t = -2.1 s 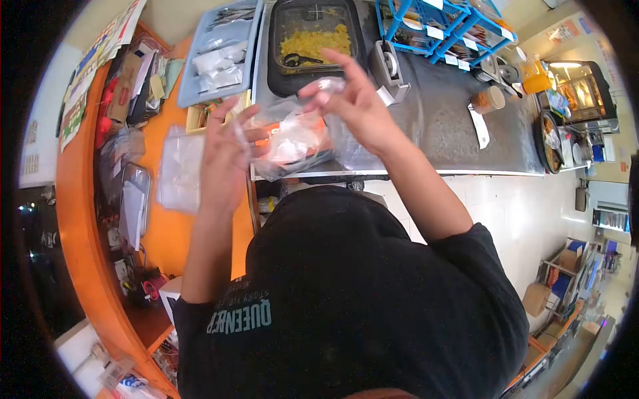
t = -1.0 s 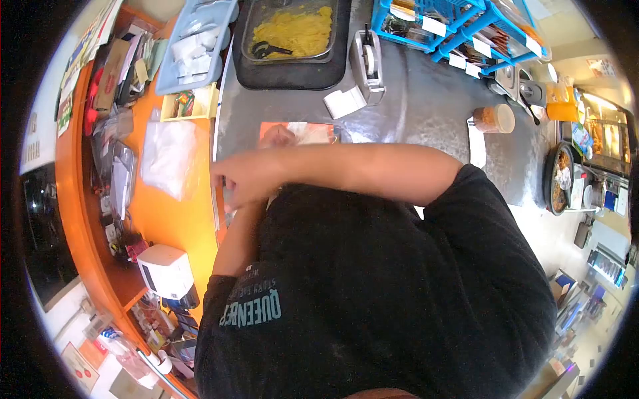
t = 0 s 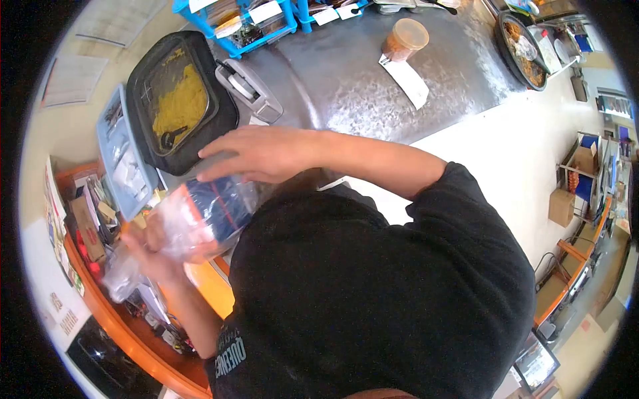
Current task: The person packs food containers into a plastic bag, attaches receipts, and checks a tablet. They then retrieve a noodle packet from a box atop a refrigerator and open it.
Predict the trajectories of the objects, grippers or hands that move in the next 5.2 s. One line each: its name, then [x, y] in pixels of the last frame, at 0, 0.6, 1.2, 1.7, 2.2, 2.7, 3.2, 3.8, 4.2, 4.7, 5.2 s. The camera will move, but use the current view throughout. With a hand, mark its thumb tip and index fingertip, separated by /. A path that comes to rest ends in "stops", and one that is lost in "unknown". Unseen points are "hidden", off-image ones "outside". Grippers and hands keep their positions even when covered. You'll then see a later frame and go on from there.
clear plastic bag of orange and blue food boxes: [200, 217] [158, 248] [84, 229] [134, 257] [171, 215] [201, 229] [185, 243] [196, 226] [190, 228] [187, 238] [189, 228]
right hand: [238, 176]/[207, 179] [242, 183]/[229, 176] [204, 205]/[181, 188] [170, 206]/[148, 160] [203, 175]/[196, 199] [188, 187]/[183, 183] [160, 215]/[163, 213] [136, 217]/[137, 216] [144, 215]/[143, 211] [152, 223]/[153, 221] [142, 228]/[142, 226]

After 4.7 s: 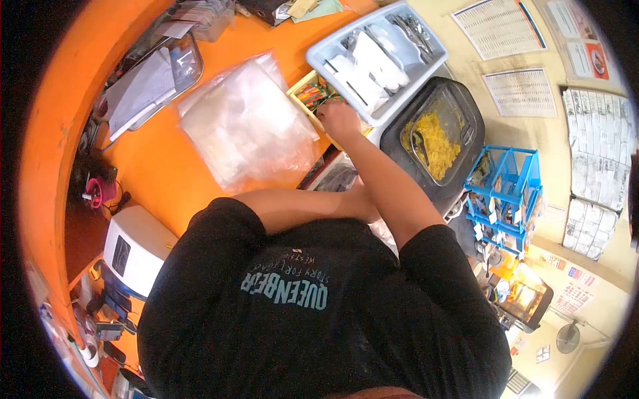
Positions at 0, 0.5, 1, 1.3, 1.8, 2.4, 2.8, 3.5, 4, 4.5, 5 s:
clear plastic bag of orange and blue food boxes: [369, 214] [371, 210] [367, 208] [363, 209] [364, 212] [367, 206] [364, 208] [365, 199] [369, 197] stops
thin white bag tie: hidden hidden [420, 196] [386, 210] hidden hidden hidden [382, 211] [380, 210] [382, 214] [382, 218]
left hand: [392, 208]/[398, 192] [388, 207]/[395, 198] [376, 211]/[381, 210] [373, 215]/[381, 215] [396, 223]/[387, 211] [379, 213]/[376, 199] [380, 216]/[383, 209] [381, 211]/[379, 205] stops
right hand: [322, 116]/[322, 115] [328, 107]/[329, 107] [425, 188]/[424, 179] [387, 214]/[387, 206] [381, 218]/[386, 212] [384, 214]/[383, 209] [387, 212]/[385, 206] [388, 208]/[387, 203] [383, 220]/[385, 213] [386, 221]/[391, 217] [387, 222]/[389, 222]

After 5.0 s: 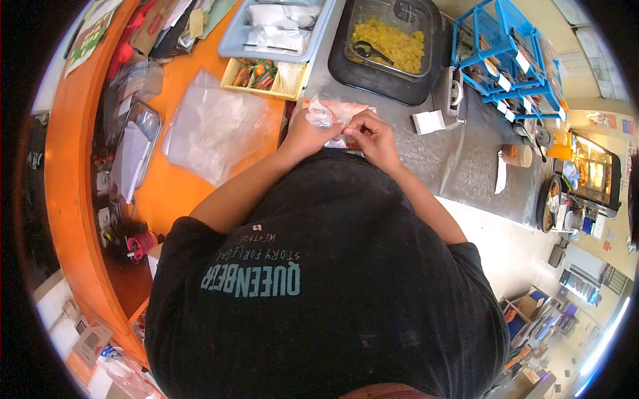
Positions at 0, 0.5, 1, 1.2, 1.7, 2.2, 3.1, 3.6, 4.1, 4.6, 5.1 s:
curled white receipt: [428, 122] [428, 122] [428, 122] [428, 122] [441, 124] [460, 131] [514, 162] [499, 165] [509, 159] [497, 168] [495, 174]
left hand: [340, 127]/[330, 120] [338, 125]/[329, 124] [340, 131]/[328, 118] [340, 131]/[330, 127] [331, 128]/[312, 106] [470, 154]/[467, 150] [510, 157]/[513, 137] [493, 173]/[490, 166] [513, 166]/[516, 151] [509, 164]/[508, 156] [506, 164]/[509, 156]
right hand: [347, 131]/[350, 130] [351, 129]/[354, 128] [352, 122]/[356, 123] [347, 126]/[352, 128] [413, 124]/[428, 116] [491, 149]/[484, 150] [532, 174]/[528, 166] [536, 170]/[536, 157] [531, 176]/[532, 167] [518, 174]/[516, 169] [522, 171]/[522, 164]

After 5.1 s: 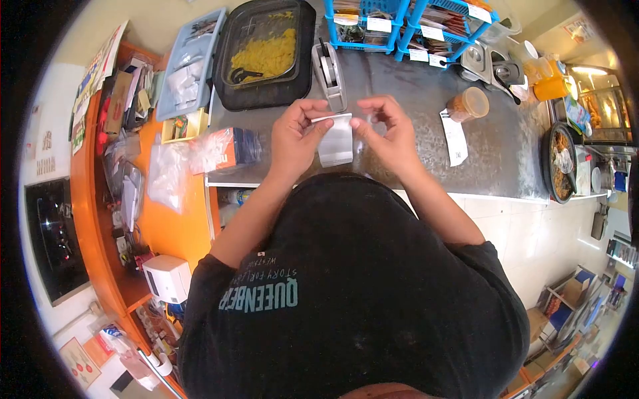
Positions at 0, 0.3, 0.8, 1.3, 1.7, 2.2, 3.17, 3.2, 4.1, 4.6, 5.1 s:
curled white receipt: [335, 140] [335, 131] [368, 103] [407, 92] [411, 98] [414, 115] stops
long white printed receipt: [454, 139] [454, 139] [454, 139] [454, 139] [454, 139] [489, 140] [263, 134] [255, 136] [199, 183] [199, 173] [207, 171]
small white receipt stub: hidden [343, 123] [427, 134] hidden hidden hidden [263, 95] [254, 100] [198, 140] [189, 162] [196, 159]
lidded plastic jar with brown contents: [467, 105] [467, 105] [467, 105] [469, 105] [449, 89] [418, 84] stops
left hand: [329, 120]/[327, 107] [320, 135]/[338, 111] [365, 102]/[364, 87] [398, 81]/[396, 66] [410, 109]/[404, 79] [387, 119]/[378, 92] [263, 154]/[257, 132] [254, 154]/[252, 136] [183, 186]/[182, 176] [194, 179]/[194, 160] [191, 173]/[192, 166]
right hand: [356, 118]/[362, 106] [351, 126]/[348, 134] [434, 144]/[433, 141] [459, 103]/[493, 88] [443, 93]/[470, 67] [479, 155]/[495, 138] [260, 120]/[277, 103] [250, 125]/[266, 107] [196, 184]/[206, 152] [189, 178]/[192, 179] [205, 172]/[216, 160]

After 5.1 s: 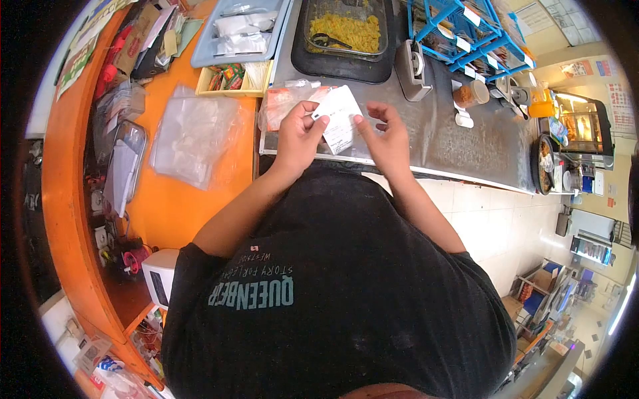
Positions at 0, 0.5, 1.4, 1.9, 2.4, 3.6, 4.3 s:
clear plastic bag of orange and blue food boxes: [288, 105] [288, 105] [288, 105] [288, 105] [288, 105] [288, 105] [302, 113]
long white printed receipt: [337, 122] [383, 115] [481, 116] [442, 108] [421, 121] [407, 130] [306, 127]
small white receipt stub: [340, 102] [381, 106] [467, 110] [432, 101] [423, 119] [407, 128] [306, 113]
strip of clear tape: hidden hidden hidden hidden hidden [415, 138] [307, 116]
left hand: [327, 118]/[324, 110] [367, 114]/[356, 86] [468, 112]/[457, 69] [424, 110]/[419, 105] [422, 120]/[425, 120] [377, 105]/[384, 111] [269, 114]/[268, 108]
right hand: [357, 119]/[365, 111] [382, 114]/[380, 109] [472, 126]/[467, 108] [441, 111]/[437, 95] [415, 79]/[416, 84] [426, 145]/[429, 148] [327, 121]/[338, 117]

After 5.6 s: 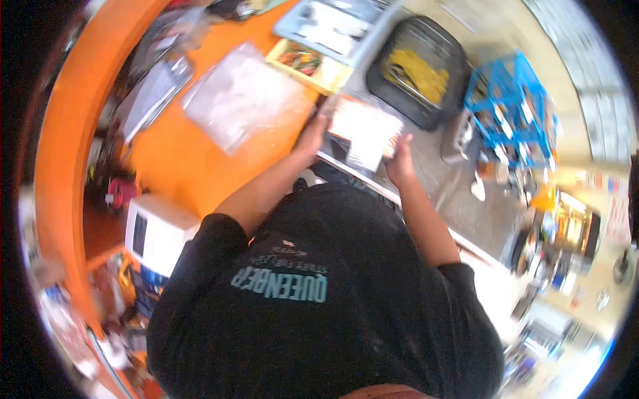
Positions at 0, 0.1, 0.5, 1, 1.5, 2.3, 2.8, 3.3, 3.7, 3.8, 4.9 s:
clear plastic bag of orange and blue food boxes: [361, 132] [364, 131] [247, 175] [190, 178] [190, 178] [190, 178] [190, 178] [190, 178] [190, 178] [190, 178] hidden
long white printed receipt: [367, 148] [367, 146] [262, 206] hidden hidden hidden hidden hidden hidden hidden hidden
left hand: [321, 114]/[327, 115] [326, 123]/[330, 118] [193, 194]/[200, 183] [442, 276]/[450, 269] [481, 355]/[470, 360] [480, 376]/[467, 374] [465, 391]/[456, 390] [451, 393]/[447, 386] outside/[408, 391] outside/[397, 394] [352, 341]/[354, 335]
right hand: [411, 134]/[388, 129] [399, 132]/[379, 128] [272, 183]/[270, 156] [398, 249]/[389, 238] [496, 331]/[492, 327] [487, 370]/[482, 370] [465, 389]/[461, 389] [437, 398]/[433, 397] outside outside [152, 342]/[145, 345]

